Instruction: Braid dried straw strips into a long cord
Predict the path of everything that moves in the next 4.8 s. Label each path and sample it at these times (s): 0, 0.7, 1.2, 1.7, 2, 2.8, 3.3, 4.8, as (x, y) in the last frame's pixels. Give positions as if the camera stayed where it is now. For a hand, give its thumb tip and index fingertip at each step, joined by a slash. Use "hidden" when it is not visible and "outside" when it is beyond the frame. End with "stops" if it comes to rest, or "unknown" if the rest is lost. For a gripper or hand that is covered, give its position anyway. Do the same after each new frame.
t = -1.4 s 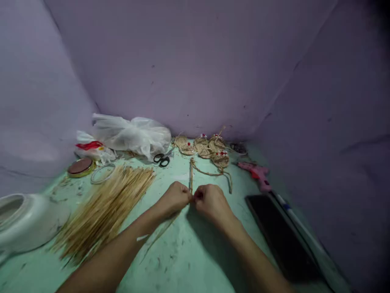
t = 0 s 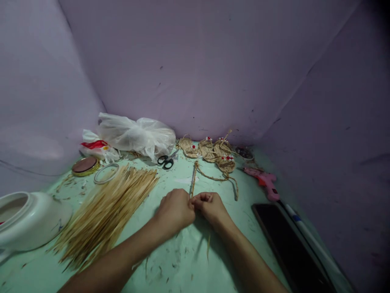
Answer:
left hand: (189, 207)/(189, 211) (199, 202)/(197, 209) (192, 209)/(192, 211) (190, 210)/(189, 210) (189, 213)/(187, 215) (136, 188)/(139, 185) unknown
right hand: (193, 202)/(192, 204) (192, 203)/(193, 206) (198, 215)/(195, 218) (192, 203)/(190, 205) (192, 207)/(192, 211) (190, 204)/(192, 209) (190, 204)/(192, 209) (190, 200)/(193, 207)

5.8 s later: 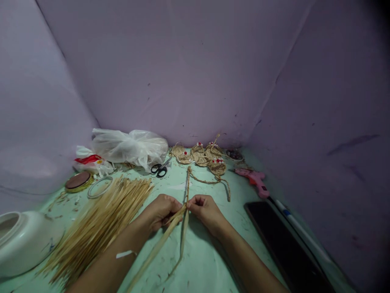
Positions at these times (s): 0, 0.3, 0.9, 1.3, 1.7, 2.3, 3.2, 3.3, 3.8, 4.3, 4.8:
wide dried straw strip: (156, 248) (151, 244) (151, 235) (166, 229) (177, 215) (152, 244) (193, 258) (195, 259) (216, 252) (212, 251) (211, 248)
left hand: (183, 207)/(182, 210) (184, 208)/(182, 209) (181, 211)/(180, 214) (182, 208)/(184, 210) (171, 219)/(180, 215) (184, 212)/(186, 216) (190, 209)/(184, 210) (191, 208)/(184, 208) (192, 208)/(184, 212) (184, 212)/(185, 215) (184, 211)/(184, 213)
right hand: (186, 206)/(189, 209) (187, 207)/(189, 209) (186, 205)/(189, 209) (187, 205)/(190, 210) (186, 205)/(190, 209) (186, 205)/(188, 210) (186, 205)/(188, 208) (187, 206)/(188, 207) (187, 208)/(189, 210) (189, 208)/(189, 213) (185, 220)/(183, 225)

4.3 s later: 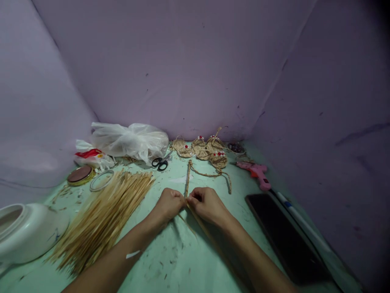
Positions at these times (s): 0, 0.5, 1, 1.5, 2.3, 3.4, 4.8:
wide dried straw strip: (212, 240) (211, 238) (210, 235) (219, 247) (220, 253) hidden hidden
left hand: (184, 204)/(186, 207) (184, 203)/(185, 205) (182, 205)/(185, 206) (178, 206)/(181, 209) (190, 218)/(190, 221) (179, 206)/(183, 209) (185, 220)/(187, 215)
right hand: (189, 200)/(190, 205) (186, 212)/(184, 216) (187, 199)/(187, 206) (186, 203)/(185, 206) (184, 202)/(186, 204) (186, 214)/(183, 218) (183, 205)/(182, 206)

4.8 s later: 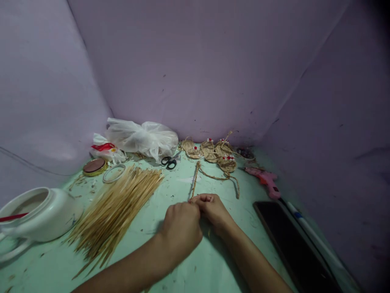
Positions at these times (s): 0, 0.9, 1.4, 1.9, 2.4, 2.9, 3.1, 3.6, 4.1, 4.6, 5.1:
wide dried straw strip: hidden (166, 254) (166, 256) (165, 255) (165, 256) (145, 256) (176, 280) (230, 255) (223, 251) (222, 250) (219, 248)
left hand: (194, 218)/(194, 215) (190, 208)/(191, 212) (190, 209)/(192, 213) (194, 207)/(189, 214) (193, 209)/(191, 213) (187, 214)/(186, 220) (192, 221)/(192, 221) (193, 204)/(195, 202) (191, 209)/(190, 212) (176, 202)/(178, 205) (160, 177)/(160, 178)
right hand: (192, 204)/(191, 205) (197, 206)/(194, 210) (194, 216)/(189, 221) (194, 204)/(194, 203) (194, 207)/(196, 210) (194, 208)/(195, 210) (194, 209)/(193, 209) (193, 208)/(193, 208) (192, 209)/(195, 212) stops

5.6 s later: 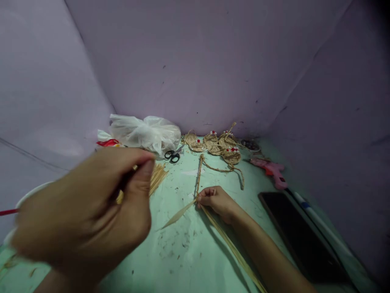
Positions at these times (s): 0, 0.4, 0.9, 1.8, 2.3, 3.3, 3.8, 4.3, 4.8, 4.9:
wide dried straw strip: (230, 244) (231, 247) (229, 248) (227, 249) (228, 248) (218, 243) (236, 253) hidden hidden hidden
thin dried straw strip: hidden (168, 219) (163, 240) (165, 237) (173, 239) (183, 245) (180, 244) hidden hidden hidden
right hand: (199, 202)/(198, 204) (199, 202)/(200, 205) (199, 201)/(199, 203) (197, 201)/(199, 202) (199, 203)/(198, 203) (204, 192)/(203, 195) (200, 200)/(199, 201) (199, 201)/(199, 203) (199, 201)/(199, 200) (200, 201)/(200, 199)

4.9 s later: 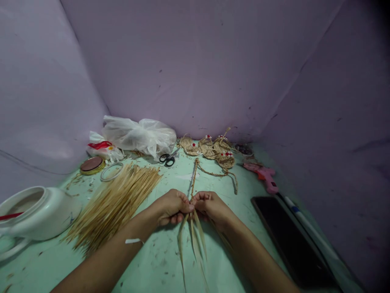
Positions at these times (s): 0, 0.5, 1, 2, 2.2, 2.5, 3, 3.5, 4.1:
left hand: (196, 209)/(189, 210) (195, 210)/(192, 209) (194, 207)/(190, 208) (190, 206)/(192, 209) (189, 208)/(188, 208) (191, 209)/(188, 210) (188, 209)/(191, 210) (186, 208)/(190, 209) (184, 205)/(184, 207)
right hand: (194, 206)/(194, 204) (194, 205)/(194, 203) (194, 204)/(195, 205) (191, 203)/(195, 205) (193, 204)/(193, 208) (199, 209)/(198, 215) (193, 220)/(189, 226) (185, 205)/(188, 212) (191, 201)/(184, 211)

